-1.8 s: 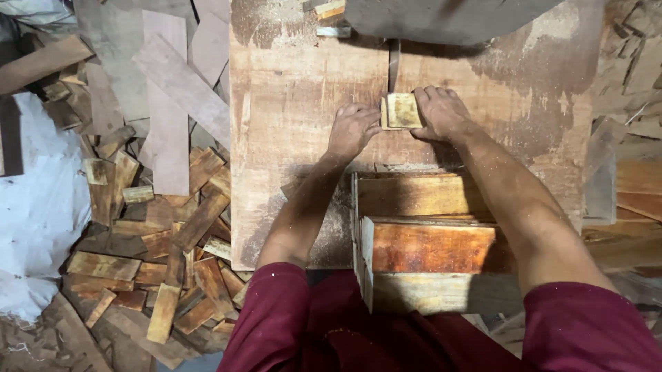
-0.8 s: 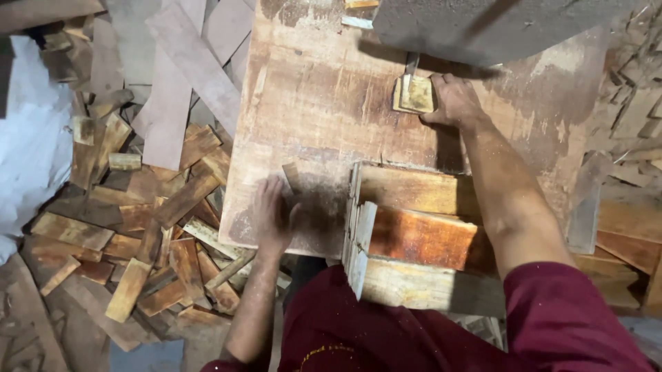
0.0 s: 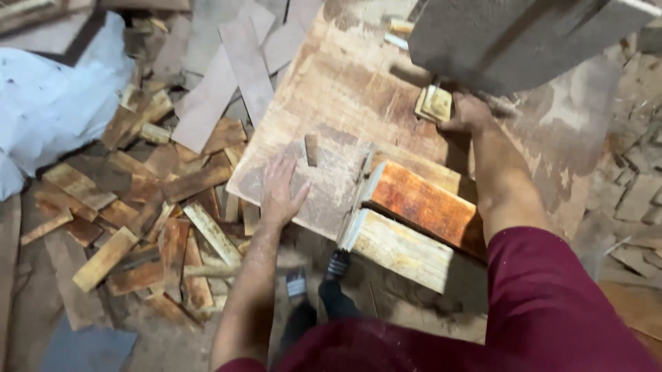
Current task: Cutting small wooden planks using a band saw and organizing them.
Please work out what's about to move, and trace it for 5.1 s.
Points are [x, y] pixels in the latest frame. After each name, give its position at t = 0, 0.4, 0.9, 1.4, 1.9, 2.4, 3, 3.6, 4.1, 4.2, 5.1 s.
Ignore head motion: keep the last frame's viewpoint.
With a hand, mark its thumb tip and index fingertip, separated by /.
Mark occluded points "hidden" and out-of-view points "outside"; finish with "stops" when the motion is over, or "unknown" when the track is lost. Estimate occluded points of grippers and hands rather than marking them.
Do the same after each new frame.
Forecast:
stack of small yellowish wood blocks: [435, 104] [428, 100] [430, 100] [433, 99] [435, 98] [460, 118] [395, 154] hidden hidden hidden hidden
left hand: [308, 186]/[293, 160] [308, 187]/[291, 160] [310, 186]/[291, 159] [311, 187]/[291, 159] [315, 187]/[294, 158] [308, 189]/[289, 160] [311, 194]/[289, 168] [318, 166]/[302, 149] [314, 338]/[308, 335] [307, 358]/[303, 361] [328, 348]/[326, 349]
right hand: [442, 127]/[449, 98] [436, 126]/[447, 97] [437, 123]/[447, 89] [437, 122]/[447, 88] [439, 120]/[452, 88] [458, 138]/[469, 112] [413, 171]/[391, 124] [454, 119]/[442, 102] [416, 353]/[385, 315] [393, 348]/[370, 317] [395, 275]/[383, 259]

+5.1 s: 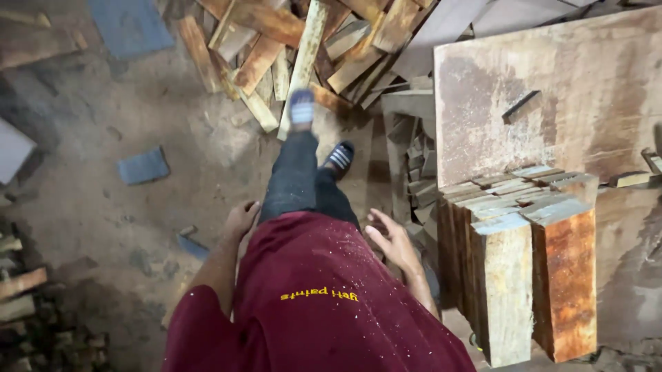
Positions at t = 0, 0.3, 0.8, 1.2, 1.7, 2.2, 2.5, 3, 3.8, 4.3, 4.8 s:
long pale speckled plank: [305, 60] [305, 60] [305, 60] [305, 60] [305, 60] [305, 60] [305, 60] [305, 60] [305, 60] [305, 60] [292, 33]
wide reddish-brown plank: [259, 19] [259, 19] [259, 19] [259, 19] [259, 19] [259, 19] [259, 19] [259, 19] outside outside outside
yellowish-brown long plank: hidden hidden hidden [323, 32] [323, 32] [318, 33] outside stops
left hand: [257, 202]/[254, 200] [286, 160]/[283, 160] [298, 158]/[288, 153] [301, 159]/[292, 156] [303, 161]/[295, 156] [301, 156]/[295, 152] [303, 157]/[297, 154] [306, 152]/[301, 155] [307, 152]/[301, 151] [305, 143]/[300, 142] [313, 149]/[306, 147]
right hand: [368, 228]/[373, 208] [358, 163]/[361, 165] [336, 86]/[342, 90] [284, 78]/[284, 78] [288, 65]/[303, 59] [334, 81]/[346, 77] [302, 65]/[304, 47] [360, 95]/[362, 83] [248, 121]/[245, 116] [323, 129]/[325, 127] [309, 39]/[310, 45]

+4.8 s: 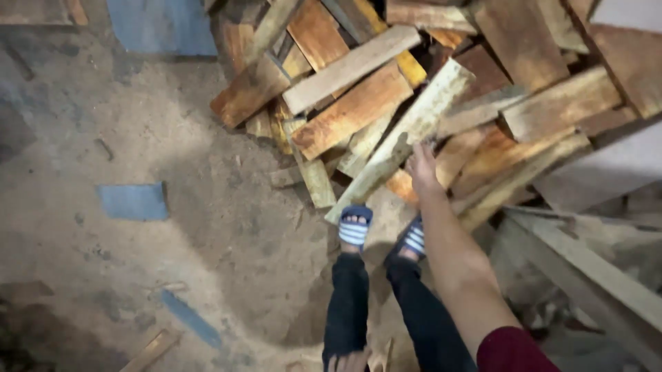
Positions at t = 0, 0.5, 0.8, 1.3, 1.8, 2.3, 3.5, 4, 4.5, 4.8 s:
long pale speckled plank: [401, 139] [246, 127] [236, 121] stops
orange-brown flat plank: [352, 111] [352, 111] [352, 111] [352, 111] [352, 111] [352, 111] [352, 111] [331, 129] [310, 155] [310, 155]
yellow-edged brown plank: [385, 41] [385, 41] [385, 41] [353, 201] [353, 185] [352, 163] [353, 181] [315, 226] [323, 216] [310, 211]
tan plank with grey bark edge: [478, 112] [478, 112] [478, 112] [478, 112] [478, 112] [421, 70] [354, 233] [329, 248] [335, 243] [327, 243]
left hand: [378, 354]/[366, 339] [379, 351]/[369, 342] [374, 355]/[365, 344] [328, 280]/[331, 269] [347, 276]/[348, 271] [363, 284]/[360, 273] [359, 278]/[369, 271] [348, 285]/[364, 278] [354, 278]/[370, 272] [349, 281]/[364, 273]
right hand: [415, 145]/[410, 148] [325, 130]/[334, 111] [403, 80]/[409, 69] [353, 291]/[349, 284] [381, 117]/[403, 115] [420, 101]/[413, 105] [375, 242]/[379, 231] [363, 104]/[376, 92] [347, 123]/[355, 96] [355, 102]/[351, 76]

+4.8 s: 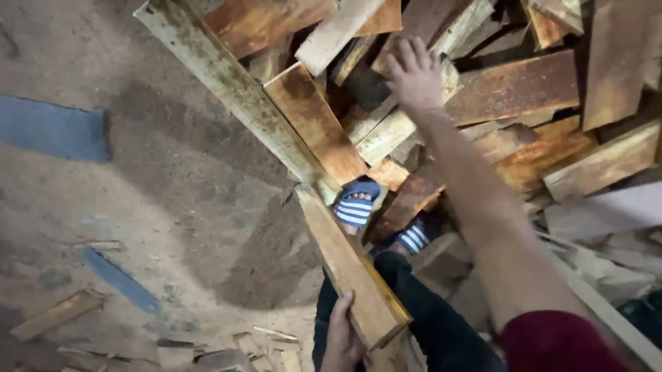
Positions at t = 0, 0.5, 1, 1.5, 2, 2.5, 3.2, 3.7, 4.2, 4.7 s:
yellow-edged brown plank: [381, 284] [374, 285] [388, 307] [386, 312] hidden hidden hidden hidden hidden hidden
tan plank with grey bark edge: [346, 269] [338, 272] [353, 286] [354, 297] outside hidden outside outside outside outside
dark reddish-brown narrow plank: hidden hidden hidden [401, 162] outside outside outside [431, 259] [409, 171] [409, 171]
left hand: [350, 294]/[366, 285] [347, 297]/[363, 287] [352, 311]/[364, 298] [352, 311]/[362, 300] outside/[392, 341] outside outside outside/[317, 339] outside outside
right hand: [387, 88]/[390, 54] [431, 102]/[429, 99] [374, 105]/[372, 110] [422, 196]/[417, 191] outside outside outside outside outside outside

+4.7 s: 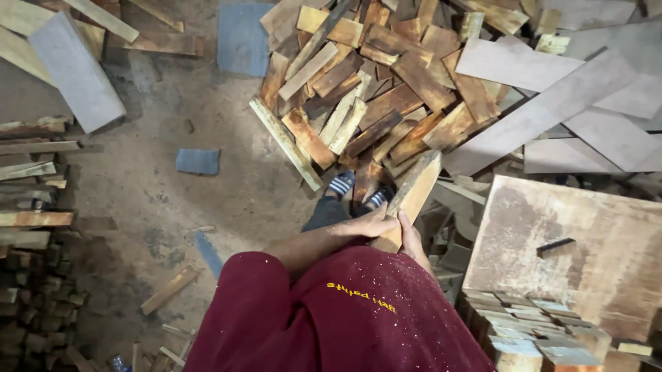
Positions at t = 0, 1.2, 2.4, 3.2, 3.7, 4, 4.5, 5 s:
tan plank with grey bark edge: [410, 198] [418, 238] [351, 177] [356, 165] [372, 134] [383, 112] [344, 165] hidden
pale cream plank: [348, 126] [348, 126] [348, 126] [348, 126] [348, 126] [348, 126] [417, 149] [413, 161]
left hand: [398, 222]/[394, 204] [396, 255]/[392, 235] [359, 189]/[355, 191] [362, 185]/[356, 186] unknown
right hand: [403, 211]/[392, 211] [413, 243]/[398, 239] [444, 166]/[441, 169] [420, 154]/[416, 152] [377, 125]/[388, 121] [388, 122]/[390, 116] [416, 178]/[418, 170] [406, 222]/[421, 206]

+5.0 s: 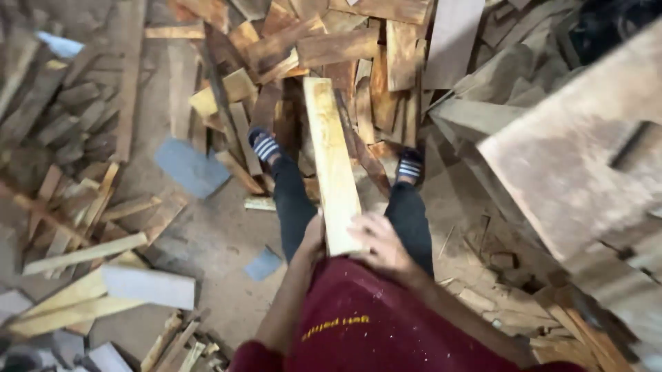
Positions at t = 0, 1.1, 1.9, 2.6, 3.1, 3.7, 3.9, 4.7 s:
pale cream plank: [333, 165] outside outside outside outside outside outside outside
left hand: [328, 210]/[343, 211] outside outside outside outside outside outside outside
right hand: [357, 255]/[355, 231] outside outside outside outside outside outside outside

